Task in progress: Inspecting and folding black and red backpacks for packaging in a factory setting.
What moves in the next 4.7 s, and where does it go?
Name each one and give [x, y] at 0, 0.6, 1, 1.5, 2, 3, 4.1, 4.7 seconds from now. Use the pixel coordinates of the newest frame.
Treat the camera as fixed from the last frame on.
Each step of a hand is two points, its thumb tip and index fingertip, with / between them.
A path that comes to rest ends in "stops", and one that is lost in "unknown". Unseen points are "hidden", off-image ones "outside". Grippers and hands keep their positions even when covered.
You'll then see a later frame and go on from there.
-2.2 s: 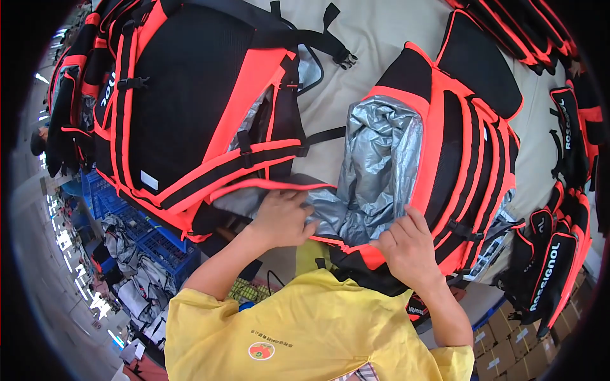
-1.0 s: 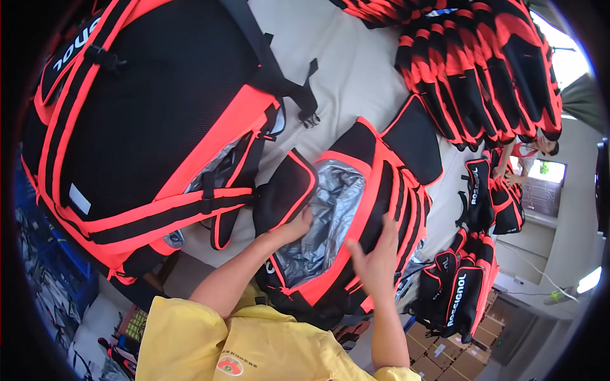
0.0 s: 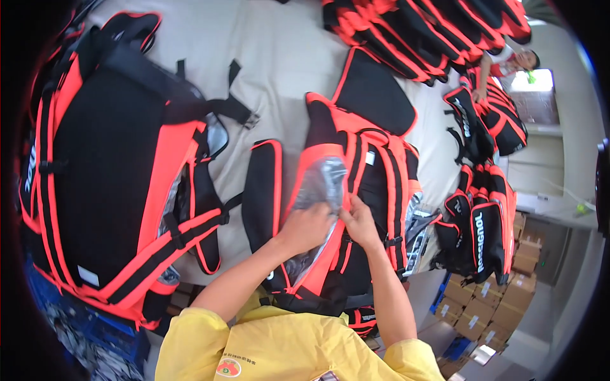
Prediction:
black and red Rossignol backpack: [348, 202] [335, 202] [330, 199] [349, 198] [346, 195] [352, 189] [342, 198] [343, 202]
left hand: [329, 219]/[324, 211] [266, 197]/[264, 189] [262, 196]/[252, 188] [323, 152]/[315, 126] [306, 166]/[298, 139] [301, 164]/[293, 138] [297, 164]/[291, 140] [293, 162]/[288, 136]
right hand: [336, 209]/[337, 194] [470, 350]/[459, 359] [530, 322]/[515, 338] [358, 226]/[369, 207] [377, 134]/[376, 131] [387, 150]/[383, 142] [374, 190]/[373, 189] [385, 179]/[374, 176]

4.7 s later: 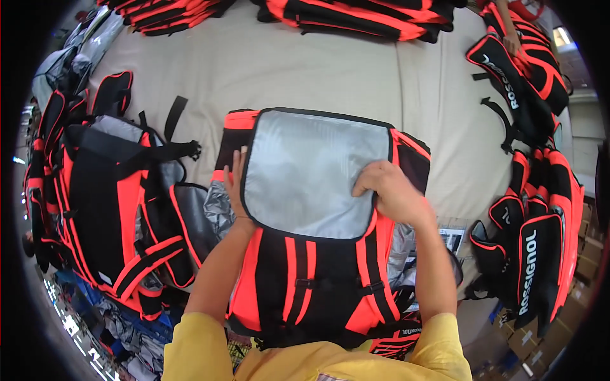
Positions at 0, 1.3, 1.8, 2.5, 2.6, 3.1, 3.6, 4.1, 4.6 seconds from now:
black and red Rossignol backpack: [319, 227] [303, 231] [314, 228] [319, 224] [318, 222] [323, 224] [330, 218] [330, 239] [294, 277]
left hand: [269, 179]/[255, 153] [303, 284]/[303, 250] [242, 179]/[275, 171] [254, 176]/[281, 169] [252, 178]/[277, 170] [232, 192]/[273, 179] [326, 238]/[328, 229] [310, 324]/[320, 314] [214, 329]/[239, 333]
right hand: [382, 195]/[362, 193] [366, 293]/[404, 270] [368, 219]/[383, 197] [374, 213]/[387, 194] [363, 212]/[378, 193] [331, 242]/[355, 215] [329, 284]/[354, 259] [328, 280]/[355, 255] [332, 280]/[362, 258]

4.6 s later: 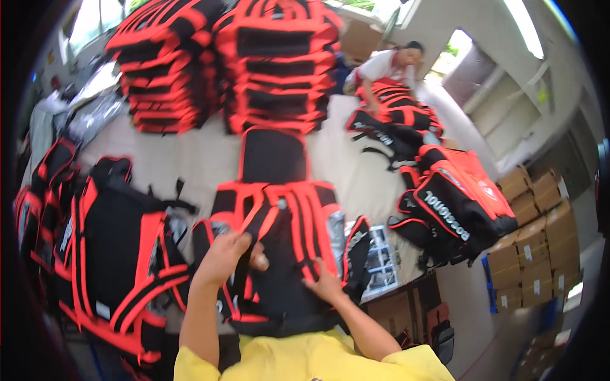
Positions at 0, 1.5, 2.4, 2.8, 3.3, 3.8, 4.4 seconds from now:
black and red Rossignol backpack: [278, 250] [281, 257] [289, 249] [293, 249] [307, 250] [303, 261] [294, 261]
left hand: [249, 234]/[259, 252] [264, 223]/[271, 235] [207, 243]/[222, 251] [177, 242]/[187, 250] [308, 302]/[297, 281] [261, 297]/[268, 294] [248, 307]/[238, 298]
right hand: [304, 281]/[318, 257] [270, 318]/[277, 303] [234, 287]/[250, 268] [299, 287]/[298, 282] [318, 296]/[316, 285] [303, 319]/[298, 311] [341, 305]/[339, 299]

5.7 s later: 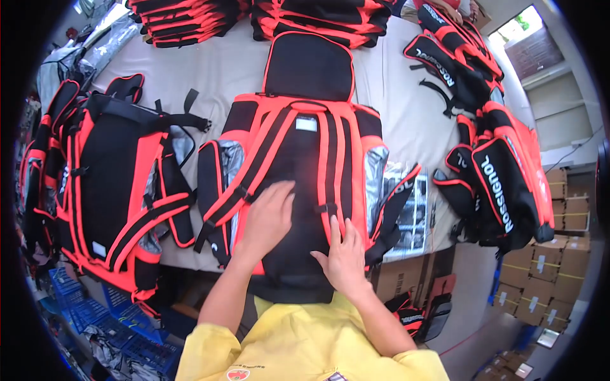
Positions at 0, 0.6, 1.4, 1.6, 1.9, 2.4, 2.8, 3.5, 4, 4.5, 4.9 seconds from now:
black and red Rossignol backpack: [300, 186] [304, 178] [300, 175] [302, 176] [307, 175] [302, 184] [311, 185] [310, 183] [319, 188] [326, 195] [350, 204]
left hand: [292, 200]/[293, 185] [304, 161]/[303, 143] [295, 160]/[295, 142] [294, 159]/[295, 143] [296, 155]/[296, 139] [328, 196]/[339, 198] [281, 131]/[290, 130] [285, 145]/[296, 145] [305, 172]/[312, 181] [282, 215]/[282, 213] [344, 263]/[338, 244]
right hand: [319, 249]/[334, 219] [374, 164]/[360, 174] [360, 165]/[347, 170] [359, 163]/[348, 167] [353, 212]/[359, 194] [316, 245]/[339, 217] [318, 278]/[320, 272] [317, 213]/[318, 216] [326, 262]/[329, 262] [373, 246]/[377, 248] [380, 239]/[383, 227]

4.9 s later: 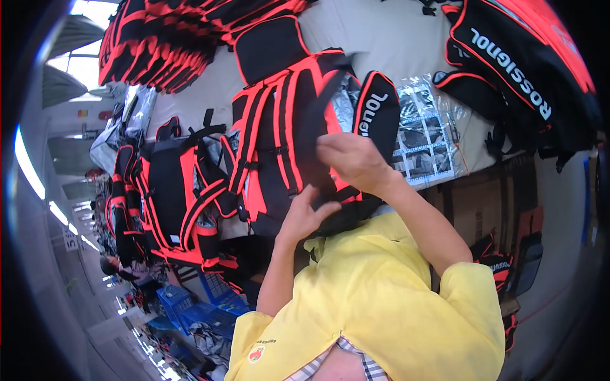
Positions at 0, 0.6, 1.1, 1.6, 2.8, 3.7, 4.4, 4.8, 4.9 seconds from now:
black and red Rossignol backpack: [294, 143] [287, 149] [287, 152] [293, 141] [292, 132] [286, 134] [303, 131] [296, 133] [297, 134]
left hand: [328, 201]/[322, 183] [267, 220]/[261, 205] [254, 224]/[245, 218] [339, 195]/[339, 182] [361, 128]/[356, 124] [325, 128]/[328, 134] [313, 147]/[302, 130] [316, 143]/[305, 126] [316, 143]/[305, 126]
right hand: [328, 166]/[314, 153] [362, 209]/[352, 187] [366, 213]/[360, 195] [367, 180]/[366, 173] [389, 167]/[397, 175] [387, 176]/[390, 176] [392, 177]/[395, 180] [412, 177]/[412, 172] [413, 178]/[413, 174]

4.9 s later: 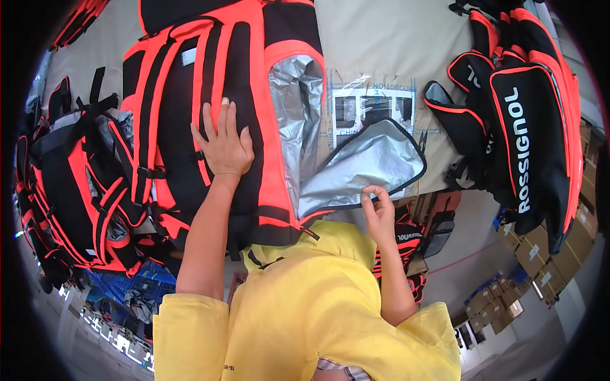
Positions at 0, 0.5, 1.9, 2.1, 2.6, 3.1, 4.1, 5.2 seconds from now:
black and red Rossignol backpack: [219, 119] [223, 121] [202, 147] [199, 151] [200, 207] [206, 167] [206, 154] [143, 269]
left hand: [245, 129]/[232, 104] [246, 132]/[233, 107] [244, 229]/[242, 213] [230, 229]/[227, 215] [197, 243]/[188, 224] [196, 230]/[176, 206] [173, 136]/[178, 127] [210, 303]/[188, 299]
right hand: [363, 197]/[363, 191] [362, 197]/[361, 192] [293, 185]/[306, 163] [300, 231]/[321, 211] [283, 239]/[313, 224] [295, 177]/[308, 164] [265, 236]/[240, 221] [242, 350]/[258, 335]

